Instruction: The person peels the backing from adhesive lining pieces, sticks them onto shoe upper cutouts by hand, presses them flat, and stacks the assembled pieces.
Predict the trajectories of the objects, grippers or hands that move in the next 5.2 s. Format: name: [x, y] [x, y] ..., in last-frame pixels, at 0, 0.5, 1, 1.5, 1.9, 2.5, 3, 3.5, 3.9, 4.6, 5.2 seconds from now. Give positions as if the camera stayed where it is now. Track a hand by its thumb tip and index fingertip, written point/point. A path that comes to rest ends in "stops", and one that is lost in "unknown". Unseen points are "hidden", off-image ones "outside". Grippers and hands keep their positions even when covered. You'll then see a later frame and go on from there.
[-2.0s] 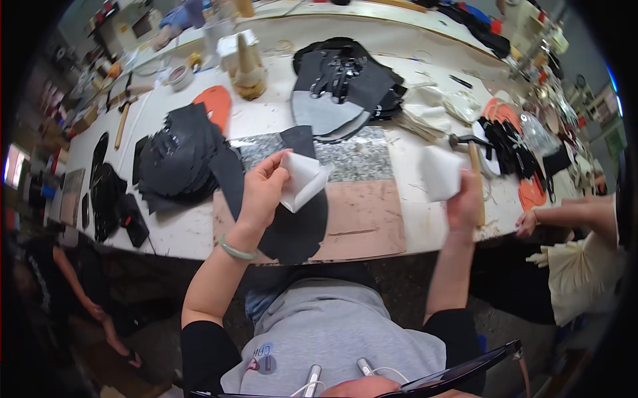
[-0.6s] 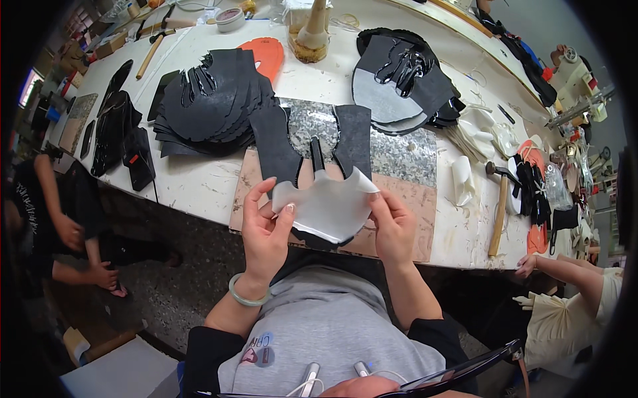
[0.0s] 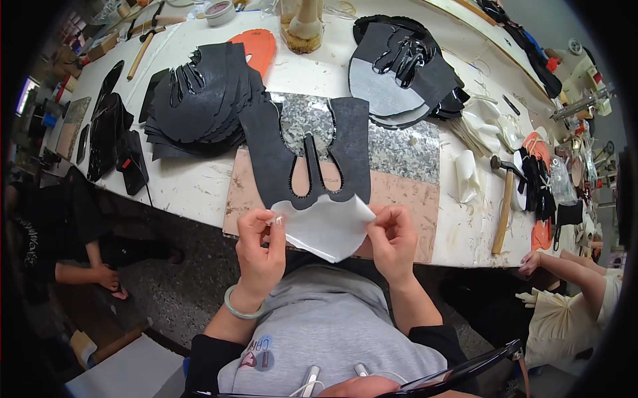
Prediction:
white adhesive lining piece: [326, 228] [323, 216] [326, 210] [322, 222] [321, 220] [320, 219] [321, 221] [323, 220] [323, 219] [325, 212] [323, 210]
left hand: [282, 224]/[272, 217] [275, 211]/[283, 208] [302, 221]/[293, 191] [301, 238]/[296, 202] [299, 235]/[294, 202] [299, 234]/[293, 202] [300, 234]/[294, 207] [303, 233]/[293, 205] [294, 239]/[287, 203] [281, 210]/[283, 196] [275, 206]/[272, 186]
right hand: [369, 221]/[376, 222] [372, 218]/[370, 218] [352, 221]/[358, 199] [347, 229]/[348, 205] [345, 225]/[348, 204] [343, 224]/[346, 201] [343, 225]/[345, 203] [346, 224]/[351, 200] [354, 224]/[369, 192] [314, 286]/[299, 233] unknown

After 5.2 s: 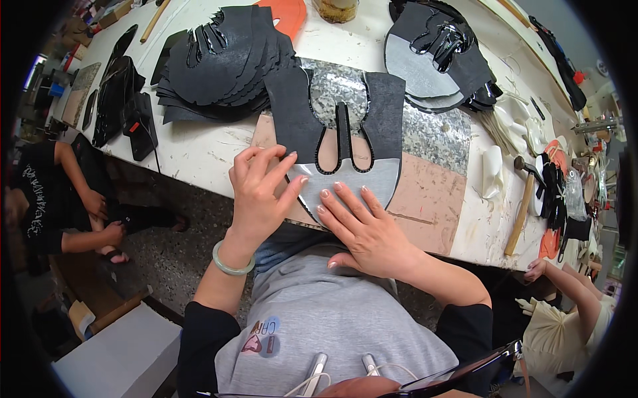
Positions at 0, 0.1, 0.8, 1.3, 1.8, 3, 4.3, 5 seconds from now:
black shoe upper cutout: [344, 148] [344, 148] [344, 148] [344, 148] [344, 148] [344, 148] [348, 189] [348, 190]
white adhesive lining piece: [346, 188] [346, 188] [349, 189] [349, 188] [337, 196] [341, 200] [359, 219] [359, 219]
left hand: [295, 180]/[294, 158] [298, 181]/[296, 162] [296, 188]/[295, 183] [298, 170]/[298, 156] [321, 225]/[320, 194] [290, 281]/[297, 236] [351, 263]/[355, 255] [349, 260]/[349, 259]

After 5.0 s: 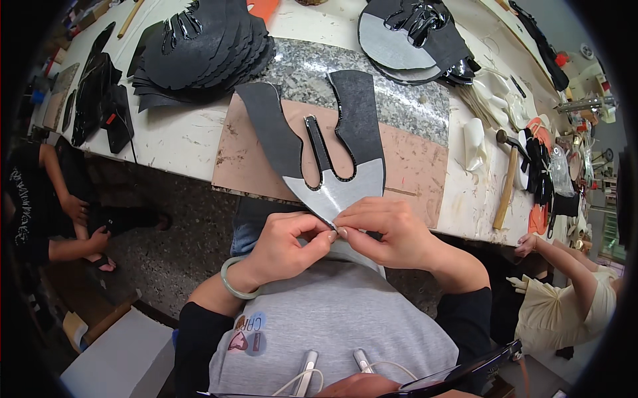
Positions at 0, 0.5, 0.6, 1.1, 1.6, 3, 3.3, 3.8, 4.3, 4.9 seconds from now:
black shoe upper cutout: [324, 162] [325, 160] [328, 157] [323, 159] [338, 151] [330, 141] [322, 140] [331, 143] [468, 19] [416, 29]
white adhesive lining piece: [338, 193] [332, 197] [331, 201] [323, 203] [323, 199] [342, 187] [314, 180] [330, 184] [363, 104] [387, 45]
clear backing film: hidden [338, 236] [342, 213] [319, 202] [308, 191] [489, 106] [409, 253] hidden hidden hidden
left hand: [331, 236]/[331, 236] [321, 244]/[320, 240] [310, 243]/[308, 239] [305, 207]/[299, 184] [295, 184]/[294, 186] [331, 203]/[338, 168] [368, 221]/[371, 162] [317, 224]/[334, 210] [202, 76]/[192, 55] [204, 97]/[204, 68]
right hand: [348, 234]/[340, 226] [344, 228]/[343, 224] [346, 212]/[345, 211] [331, 205]/[330, 205] [322, 189]/[327, 180] [508, 117]/[507, 111] [429, 261]/[421, 255] [386, 270]/[387, 241] [516, 17]/outside [388, 90]/[390, 58]

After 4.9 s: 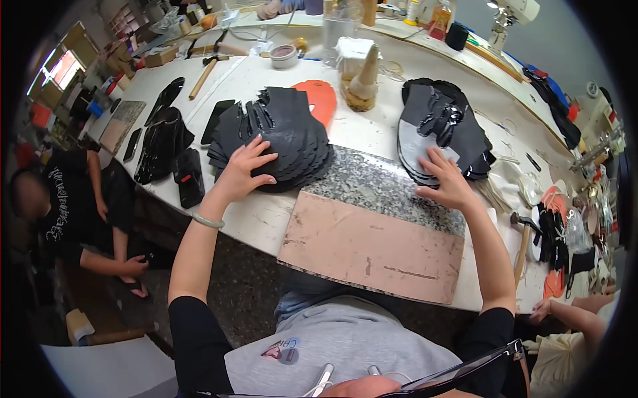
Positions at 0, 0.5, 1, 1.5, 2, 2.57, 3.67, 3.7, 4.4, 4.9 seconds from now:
bunch of white lining pieces: [489, 235] [489, 235] [485, 223] [435, 248] [409, 258] [397, 266] [487, 237] stops
black shoe upper cutout: [267, 127] [259, 128] [371, 213] stops
left hand: [273, 183]/[274, 158] [194, 102]/[199, 97] [366, 260]/[374, 256] [418, 265]/[425, 247] [399, 287]/[403, 257] [379, 271]/[382, 260] [347, 259]/[353, 242] [345, 259]/[350, 242] [335, 248]/[317, 223] [338, 260]/[346, 253]
right hand: [420, 191]/[423, 162] [494, 225]/[499, 214] [481, 239]/[486, 238] [431, 269]/[428, 259] [407, 268]/[396, 265] [396, 279]/[389, 272] [356, 283]/[389, 234] [360, 280]/[389, 236] [413, 248]/[412, 236] [413, 265]/[414, 261]

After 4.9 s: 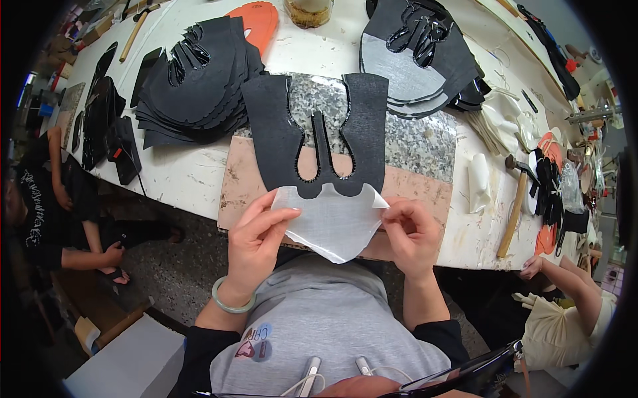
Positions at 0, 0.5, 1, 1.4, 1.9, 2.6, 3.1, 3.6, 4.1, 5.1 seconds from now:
white adhesive lining piece: [332, 223] [330, 210] [327, 207] [326, 206] [325, 207] [325, 206] [326, 204] [320, 205] [322, 206] [339, 201]
left hand: [288, 219]/[296, 210] [291, 216]/[289, 197] [294, 217]/[291, 190] [295, 215]/[291, 190] [296, 217]/[291, 192] [296, 216]/[292, 190] [294, 220]/[280, 186] [303, 218]/[294, 197] [315, 241]/[315, 207] [329, 241]/[336, 173]
right hand: [386, 217]/[387, 214] [373, 214]/[367, 205] [355, 210]/[361, 186] [354, 209]/[359, 186] [355, 210]/[359, 187] [354, 211]/[359, 184] [368, 211]/[382, 179] [345, 234]/[327, 211] [356, 248]/[330, 222] [375, 214]/[374, 167]

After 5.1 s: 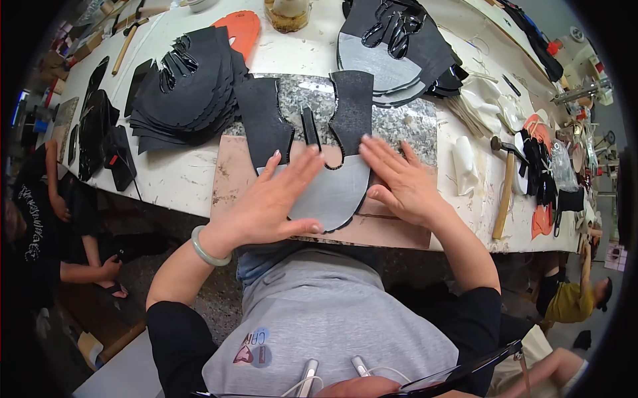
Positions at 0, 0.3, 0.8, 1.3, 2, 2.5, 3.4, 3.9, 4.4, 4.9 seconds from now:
black shoe upper cutout: [312, 144] [312, 144] [306, 160] [308, 183] [306, 186] [306, 187] [303, 190] [303, 188] [302, 188] [306, 182]
white adhesive lining piece: [327, 193] [317, 195] [318, 201] [329, 221] [325, 218] [329, 217] [314, 224] [325, 227] [323, 228] [322, 217]
clear backing film: hidden hidden hidden hidden hidden hidden [309, 246] [334, 214] [333, 216] [475, 138]
left hand: [319, 232]/[320, 165] [274, 252]/[277, 195] [290, 282]/[289, 239] [314, 259]/[323, 259] [319, 263]/[321, 256] [326, 259]/[323, 254] [295, 243]/[291, 239] [293, 240]/[286, 252] [329, 286]/[322, 237] [317, 257]/[332, 230]
right hand: [363, 203]/[358, 157] [359, 260]/[350, 209] [343, 262]/[322, 239] [353, 268]/[339, 254] [342, 261]/[331, 249] [343, 259]/[337, 247] [313, 260]/[316, 239] [343, 205]/[347, 206] [342, 210]/[344, 190] [501, 141]/[500, 127]

